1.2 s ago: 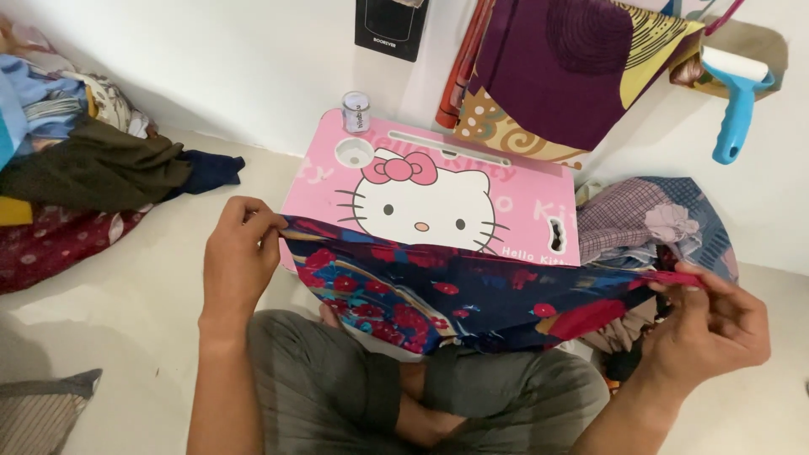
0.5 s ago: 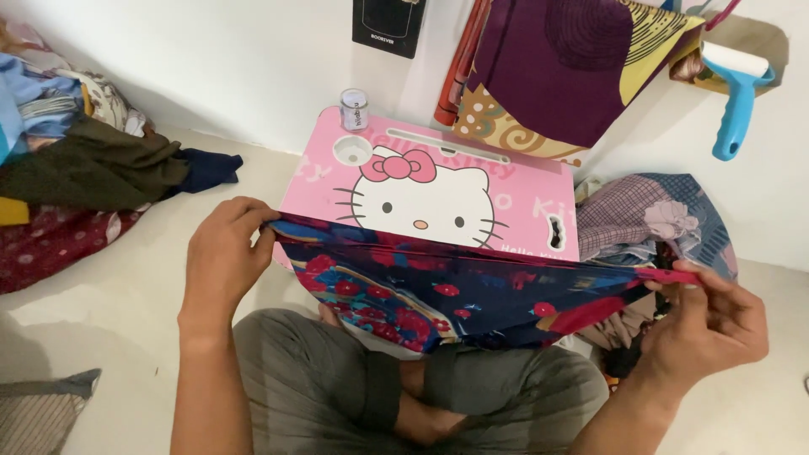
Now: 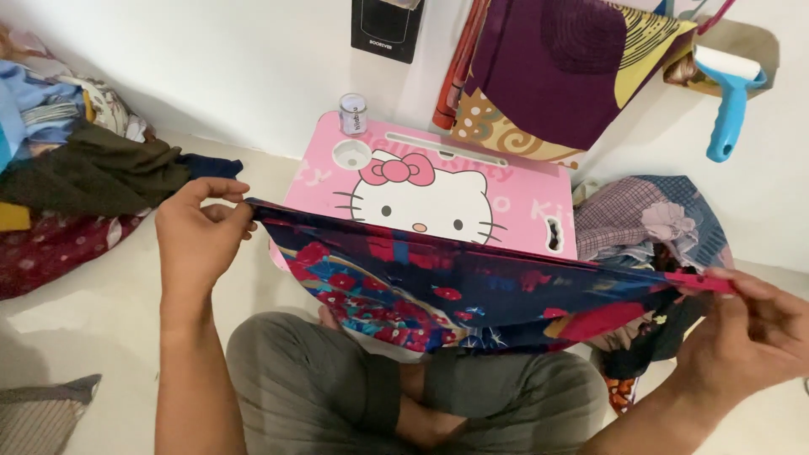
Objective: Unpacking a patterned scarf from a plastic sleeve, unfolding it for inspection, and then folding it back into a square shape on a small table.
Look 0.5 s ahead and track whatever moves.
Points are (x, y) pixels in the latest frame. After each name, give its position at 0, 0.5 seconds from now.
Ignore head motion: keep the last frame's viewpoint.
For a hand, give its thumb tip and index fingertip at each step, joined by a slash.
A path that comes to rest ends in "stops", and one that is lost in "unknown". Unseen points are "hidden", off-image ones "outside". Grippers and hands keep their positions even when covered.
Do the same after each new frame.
navy floral patterned scarf: (465, 291) (463, 274)
left hand: (242, 215)/(244, 197) (188, 177)/(172, 169)
right hand: (734, 288)/(754, 285) (771, 263)/(801, 265)

